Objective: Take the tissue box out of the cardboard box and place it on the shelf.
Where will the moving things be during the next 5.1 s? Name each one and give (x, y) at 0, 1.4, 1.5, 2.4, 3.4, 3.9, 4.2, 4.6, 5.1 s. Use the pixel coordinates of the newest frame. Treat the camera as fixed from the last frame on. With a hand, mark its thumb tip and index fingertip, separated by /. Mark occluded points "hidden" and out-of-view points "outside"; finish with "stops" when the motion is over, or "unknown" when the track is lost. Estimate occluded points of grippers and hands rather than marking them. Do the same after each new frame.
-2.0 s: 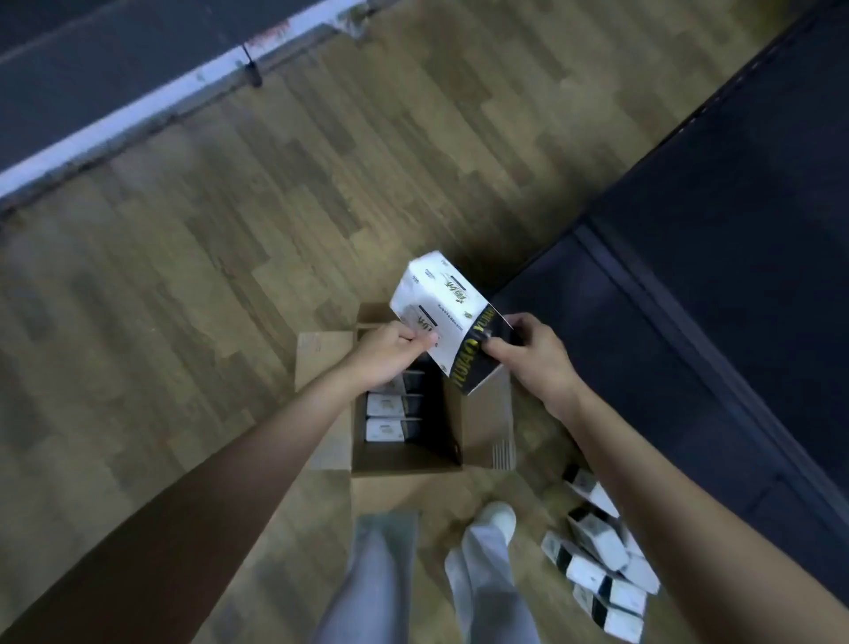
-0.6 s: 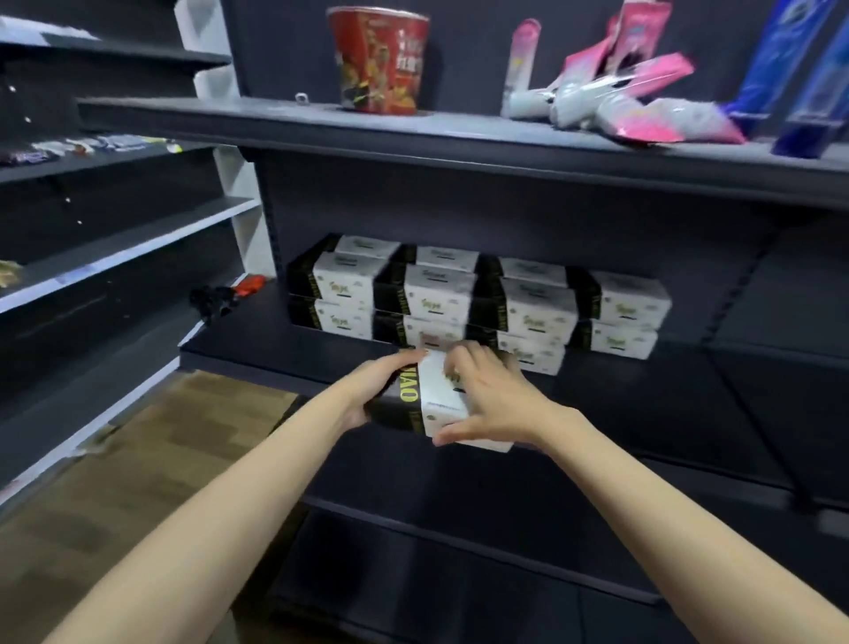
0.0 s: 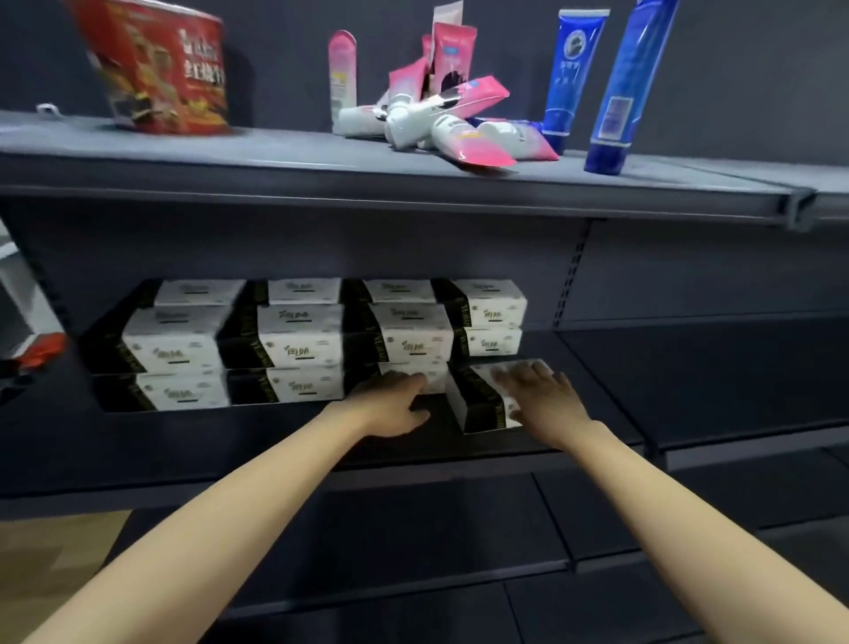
left hand: (431, 409)/(427, 386) (244, 521)/(239, 494) (169, 560)/(161, 542) outside outside outside outside outside (15, 641)/outside
right hand: (510, 408)/(494, 363) (350, 465)/(339, 434) (271, 508)/(260, 474) outside outside outside outside outside outside/(142, 551)

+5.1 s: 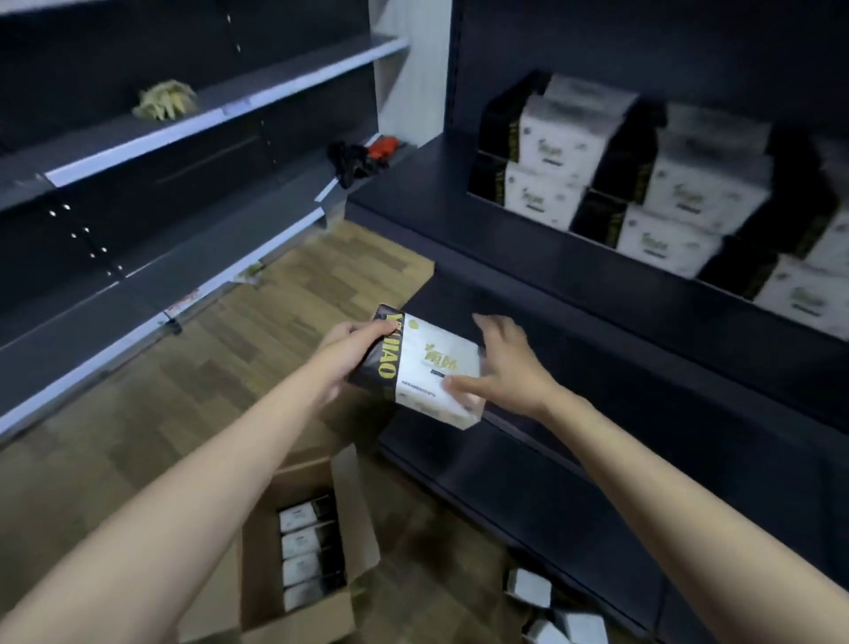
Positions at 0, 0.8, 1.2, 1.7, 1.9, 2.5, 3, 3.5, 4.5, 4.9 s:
white and black tissue pack: (421, 365) outside outside outside outside outside stops
left hand: (395, 322)/(385, 333) (816, 328)/(815, 306) outside outside (817, 287)/(819, 270) (443, 365)/(443, 350) (143, 473)/(160, 448) (218, 571)/(227, 565) (271, 543)/(270, 538) (257, 551)/(256, 544)
right hand: (439, 378)/(468, 315) outside outside outside outside (507, 371)/(493, 324) (216, 462)/(216, 433) (271, 555)/(276, 535) (321, 550)/(323, 544) (313, 555)/(317, 539)

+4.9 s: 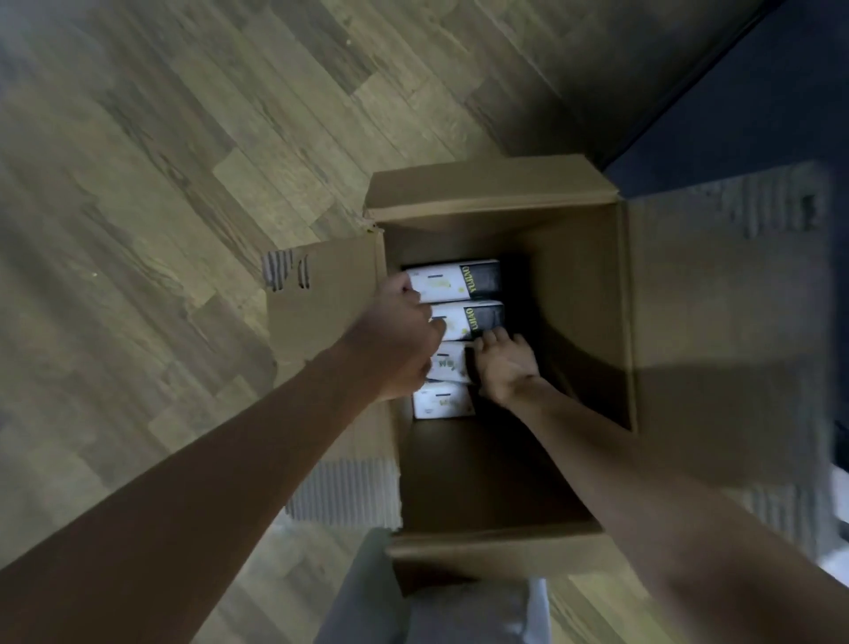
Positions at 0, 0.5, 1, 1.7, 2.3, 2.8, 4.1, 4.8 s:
white and black tissue pack: (454, 363) (482, 374) hidden hidden hidden hidden hidden hidden
left hand: (400, 368)/(397, 353) (380, 406)/(387, 379) unknown
right hand: (478, 365)/(480, 336) (529, 418)/(557, 326) unknown

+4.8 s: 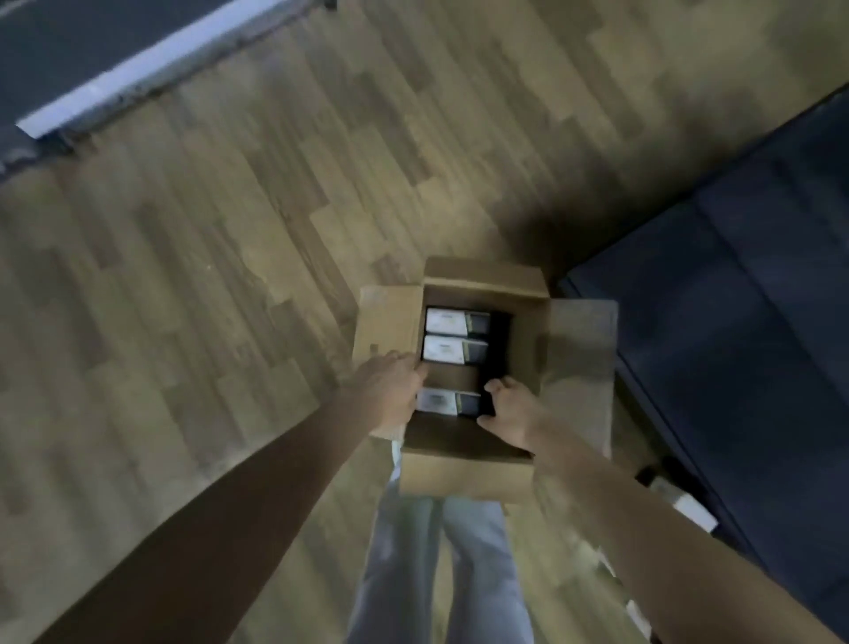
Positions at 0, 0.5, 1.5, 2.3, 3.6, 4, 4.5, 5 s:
white and black tissue pack: (455, 351) (455, 351) (470, 361) outside hidden hidden hidden hidden
left hand: (411, 383)/(419, 369) (419, 368)/(426, 360) (424, 394)/(425, 386) unknown
right hand: (476, 412)/(486, 384) (472, 377)/(478, 358) (484, 374)/(505, 348) unknown

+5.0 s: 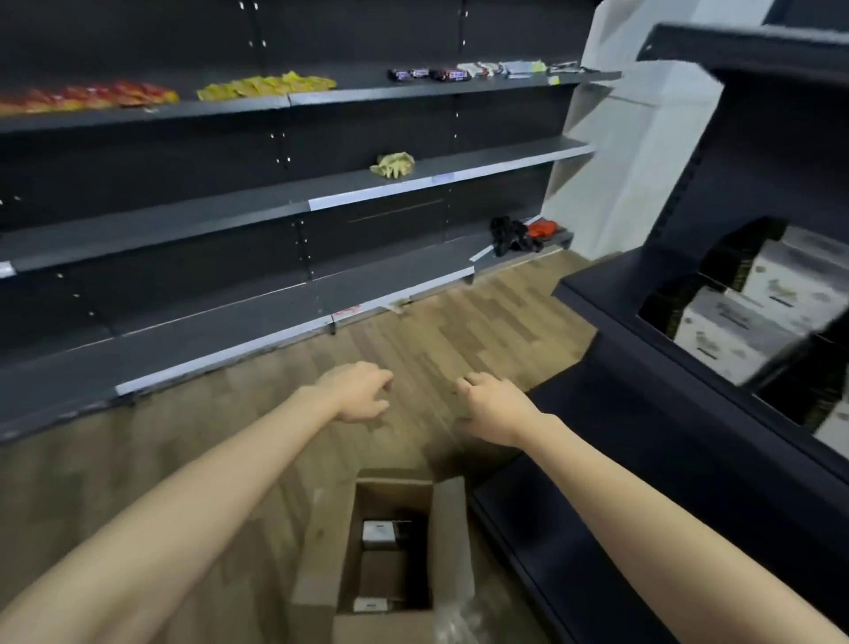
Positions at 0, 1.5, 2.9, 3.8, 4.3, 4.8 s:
white and black tissue pack: (377, 604) (372, 599) (401, 520) (524, 387) (696, 410) (750, 337)
left hand: (390, 398)/(388, 381) (353, 522)/(348, 494) (356, 517)/(358, 505) (501, 380)/(486, 370) (712, 367)/(702, 382) (665, 315)/(670, 316)
right hand: (451, 416)/(449, 383) (391, 602)/(393, 586) (409, 529)/(423, 513) (568, 407)/(578, 385) (739, 467)/(782, 415) (790, 370)/(826, 319)

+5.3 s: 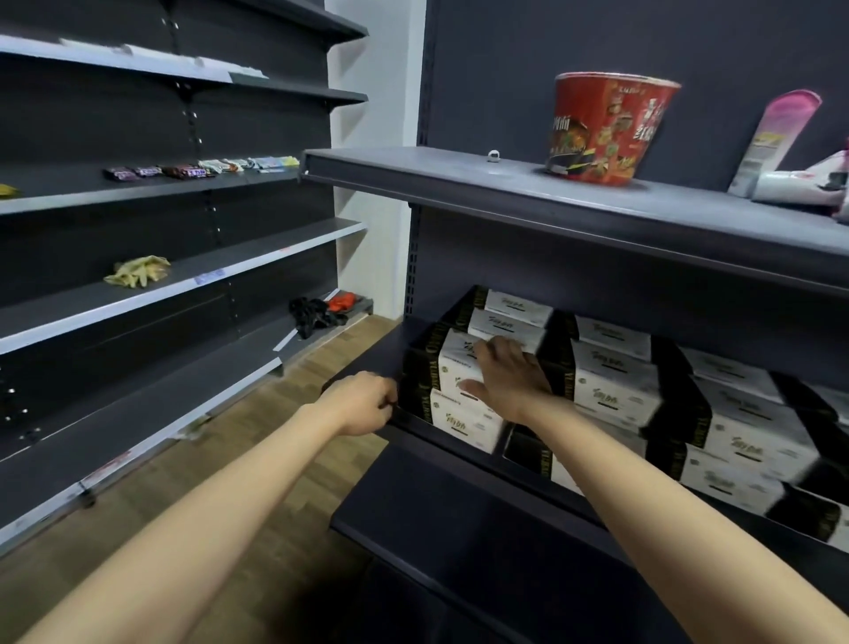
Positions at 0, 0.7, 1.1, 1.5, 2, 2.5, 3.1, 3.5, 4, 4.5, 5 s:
white and black tissue pack: outside outside outside outside outside outside outside outside outside (266, 611) (436, 576)
left hand: (389, 404)/(394, 401) (232, 615)/(233, 589) outside outside outside outside outside outside outside (218, 611)/(218, 595) (402, 508)/(397, 516)
right hand: (460, 376)/(473, 343) (321, 570)/(316, 520) outside outside outside outside outside outside outside (306, 638)/(327, 568) outside/(457, 534)

